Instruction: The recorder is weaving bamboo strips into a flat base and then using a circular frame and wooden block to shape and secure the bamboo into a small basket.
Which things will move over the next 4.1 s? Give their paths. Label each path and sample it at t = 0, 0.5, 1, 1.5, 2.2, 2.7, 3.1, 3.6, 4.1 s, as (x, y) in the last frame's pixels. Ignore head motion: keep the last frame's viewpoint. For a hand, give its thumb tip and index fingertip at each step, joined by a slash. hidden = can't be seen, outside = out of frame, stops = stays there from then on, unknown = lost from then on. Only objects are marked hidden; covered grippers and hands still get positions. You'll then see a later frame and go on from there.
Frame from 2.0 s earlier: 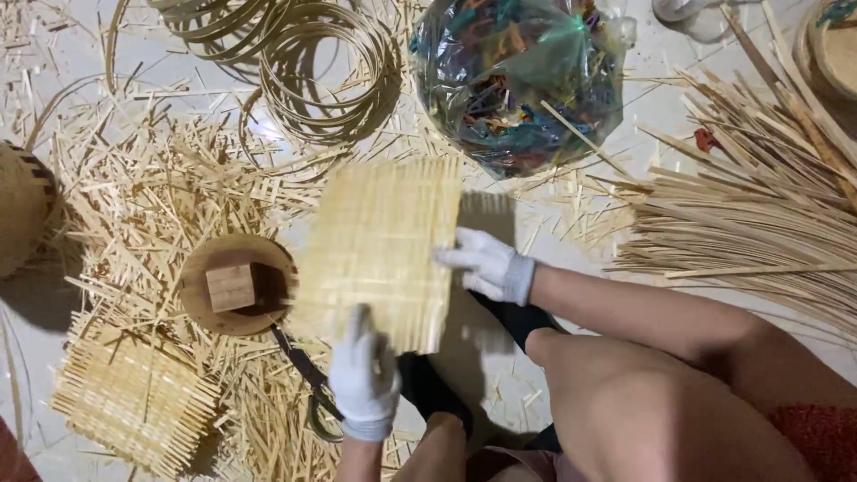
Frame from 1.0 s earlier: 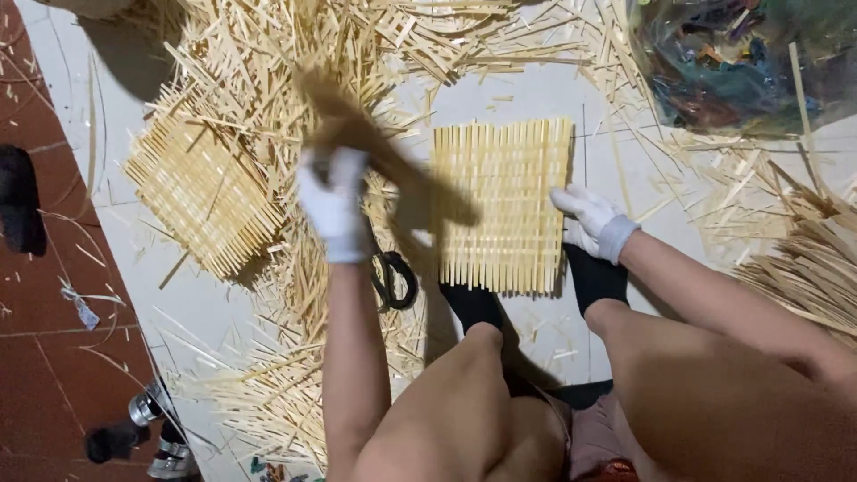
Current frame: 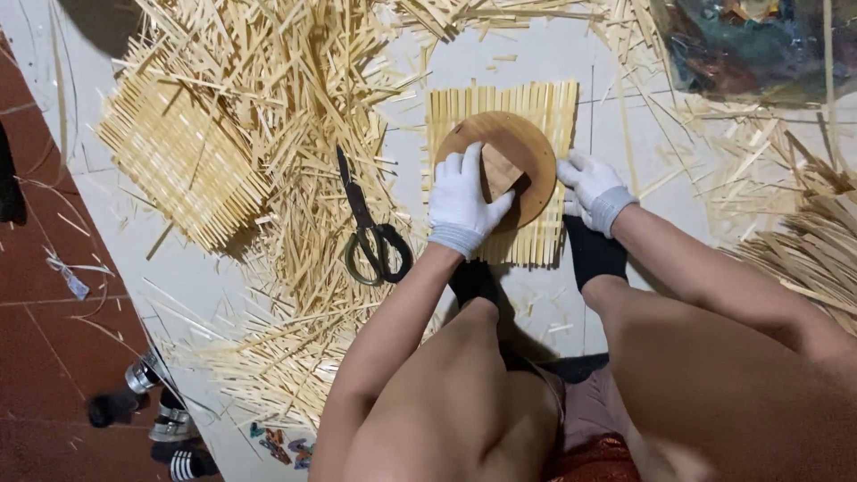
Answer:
woven bamboo mat: (501, 173) (502, 175) (502, 174) (527, 104) (500, 158) (497, 136) stops
round wooden mold with block handle: (495, 170) (494, 175) (493, 172) (515, 133) hidden hidden hidden hidden hidden
left hand: (509, 197)/(478, 143) (510, 201)/(479, 146) (506, 201)/(473, 147) (375, 221)/(366, 208) (481, 209)/(496, 175) (483, 231)/(493, 162) (481, 222)/(496, 168) (526, 233)/(500, 159) (525, 224)/(510, 168)
right hand: (559, 165)/(557, 156) (559, 166)/(554, 160) (566, 149)/(550, 154) (560, 153)/(559, 132) (565, 174)/(526, 179) (535, 222)/(523, 150) (536, 219)/(521, 153) (525, 224)/(520, 150) (523, 209)/(520, 153)

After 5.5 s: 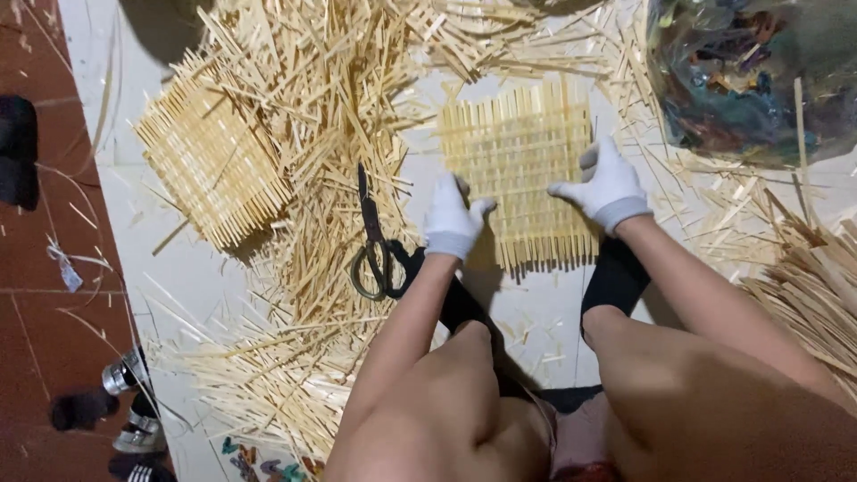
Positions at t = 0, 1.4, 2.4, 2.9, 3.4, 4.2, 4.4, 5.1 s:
woven bamboo mat: (522, 177) (517, 182) (523, 170) (517, 171) (515, 169) (518, 157) stops
thin bamboo ring: hidden hidden hidden hidden hidden (525, 146) (520, 161) (513, 162)
left hand: (488, 200)/(460, 185) (486, 164)/(476, 113) (517, 205)/(510, 151) (515, 208)/(506, 154) (511, 207)/(502, 154) (457, 180)/(455, 149) (449, 176)/(440, 141) (452, 166)/(448, 140)
right hand: (551, 190)/(589, 161) (547, 195)/(528, 101) (556, 90)/(558, 60) outside outside (598, 139)/(581, 116) (596, 125)/(587, 112) (569, 151)/(577, 129)

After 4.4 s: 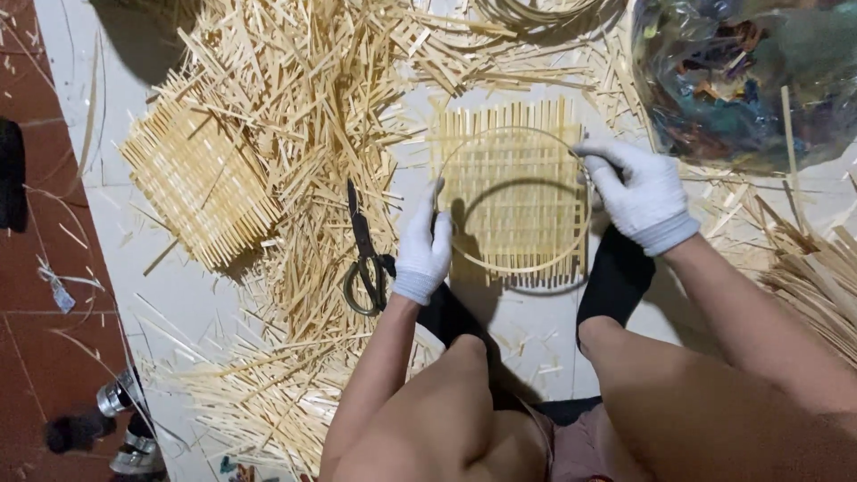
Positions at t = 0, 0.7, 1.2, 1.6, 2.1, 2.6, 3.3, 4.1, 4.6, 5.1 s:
woven bamboo mat: (512, 189) (512, 189) (512, 189) (512, 189) (512, 189) (512, 189) (527, 242) (513, 236) (512, 230) (517, 241)
thin bamboo ring: (513, 198) (506, 193) (511, 179) (512, 188) (515, 202) (522, 234) (527, 247) (512, 237) (510, 229) (517, 241)
left hand: (442, 212)/(433, 177) (446, 196)/(441, 172) (450, 184)/(445, 162) (455, 180)/(448, 149) (459, 203)/(452, 179) (469, 238)/(464, 208) (474, 231)/(465, 211) (480, 190)/(486, 177) (485, 177)/(493, 173) (525, 295)/(531, 309)
right hand: (588, 164)/(579, 150) (562, 183)/(570, 161) (563, 168)/(572, 144) (566, 166)/(577, 143) (570, 183)/(576, 161) (585, 216)/(585, 194) (564, 210)/(570, 195) (514, 174)/(518, 171) (512, 166)/(523, 179) (440, 233)/(455, 223)

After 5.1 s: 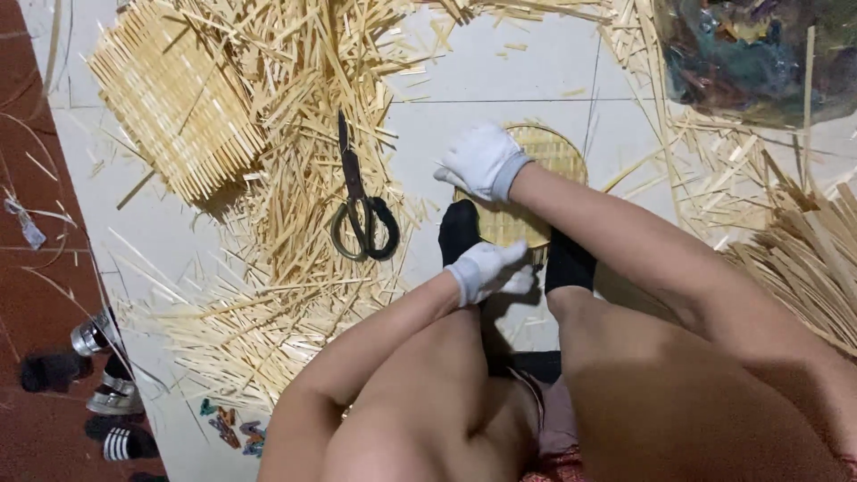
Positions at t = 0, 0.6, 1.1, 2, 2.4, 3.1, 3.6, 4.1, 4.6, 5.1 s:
woven bamboo mat: (525, 185) (534, 181) (546, 213) (533, 207) (537, 210) (534, 213) (539, 209) (552, 197) (566, 113) (561, 129)
thin bamboo ring: (525, 185) (544, 183) (547, 222) (533, 207) (536, 211) (533, 213) (539, 209) (553, 199) (580, 125) (573, 144)
left hand: (527, 246)/(530, 261) (491, 201)/(487, 209) (503, 177)/(494, 164) (502, 158)/(517, 139) (507, 154)/(510, 147) (485, 182)/(486, 166) (484, 188)/(479, 169) (496, 177)/(498, 155) (513, 166)/(502, 127) (517, 161)/(514, 129)
right hand: (443, 172)/(459, 164) (525, 98)/(537, 114) (573, 159)/(587, 137) (512, 154)/(520, 140) (516, 144)/(524, 149) (492, 155)/(513, 161) (556, 145)/(553, 127) (606, 152)/(606, 149) (624, 127)/(638, 91) (588, 134)/(603, 96)

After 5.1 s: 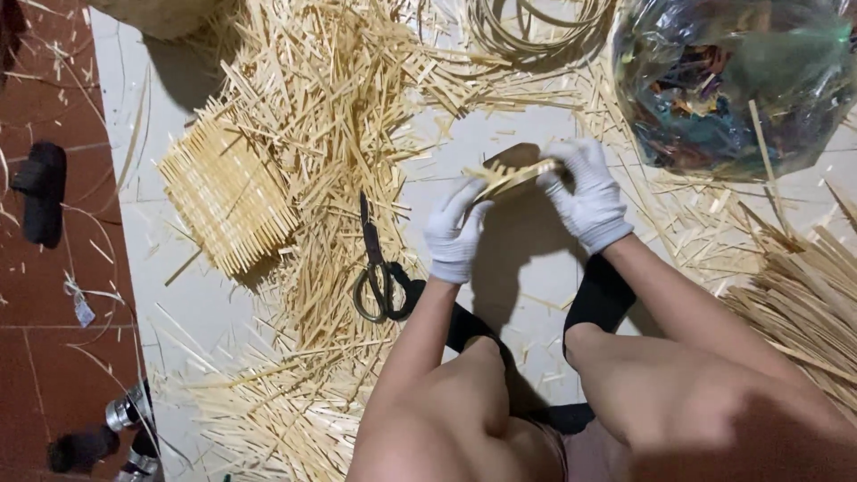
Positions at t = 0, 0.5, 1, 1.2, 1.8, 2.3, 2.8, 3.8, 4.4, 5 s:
woven bamboo mat: (516, 179) (530, 185) (505, 204) (510, 200) (516, 195) (509, 172) (501, 171) (527, 212) (488, 161) (487, 153)
round wooden mold with block handle: (516, 158) (526, 166) (505, 204) (510, 200) (516, 195) (509, 171) (500, 168) (526, 208) (485, 161) (480, 141)
thin bamboo ring: (516, 183) (532, 190) hidden hidden hidden hidden hidden hidden hidden hidden
large black scissors: (375, 261) (375, 261) (375, 261) (375, 261) (375, 261) (375, 261) (393, 254) (369, 320) (417, 191) (406, 206)
left hand: (486, 206)/(479, 181) (486, 211)/(498, 191) (461, 280)/(444, 255) (459, 276)/(452, 254) (459, 274)/(458, 255) (458, 267)/(456, 247) (412, 264)/(381, 258) (384, 314)/(364, 316) (435, 206)/(432, 202) (420, 231)/(413, 220)
right hand: (536, 181)/(543, 152) (563, 188)/(572, 170) (531, 238)/(530, 208) (494, 226)/(490, 174) (492, 209)/(486, 162) (478, 184)/(480, 132) (691, 233)/(682, 204) (599, 257)/(577, 233) (551, 178)/(524, 171) (512, 157)/(498, 121)

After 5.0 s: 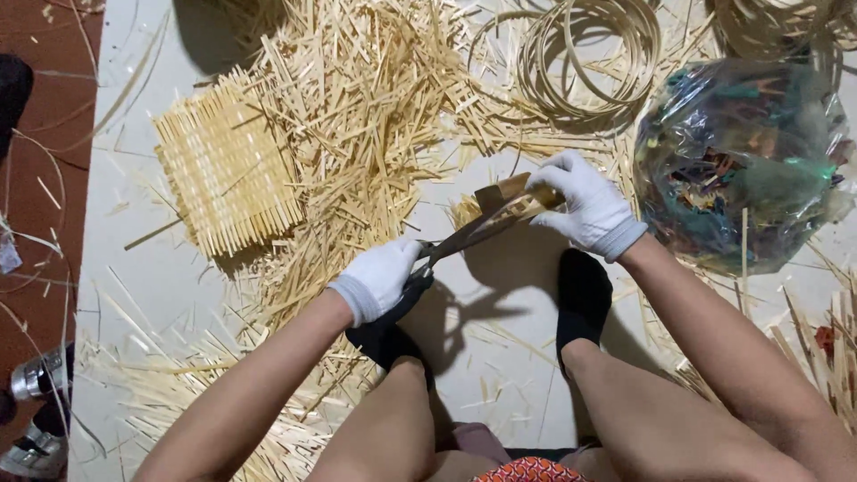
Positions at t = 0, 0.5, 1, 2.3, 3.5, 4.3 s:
large black scissors: (434, 253) (439, 257) (439, 261) (452, 257) (443, 254) (435, 265)
left hand: (425, 273)/(416, 257) (443, 275)/(425, 265) (445, 279)/(427, 273) (455, 272)/(446, 265) (451, 273)/(442, 267) (436, 287)/(431, 277)
right hand: (537, 225)/(534, 188) (526, 234)/(508, 203) (532, 226)/(534, 168) (531, 225)/(536, 173) (533, 216)/(537, 172) (524, 226)/(541, 149)

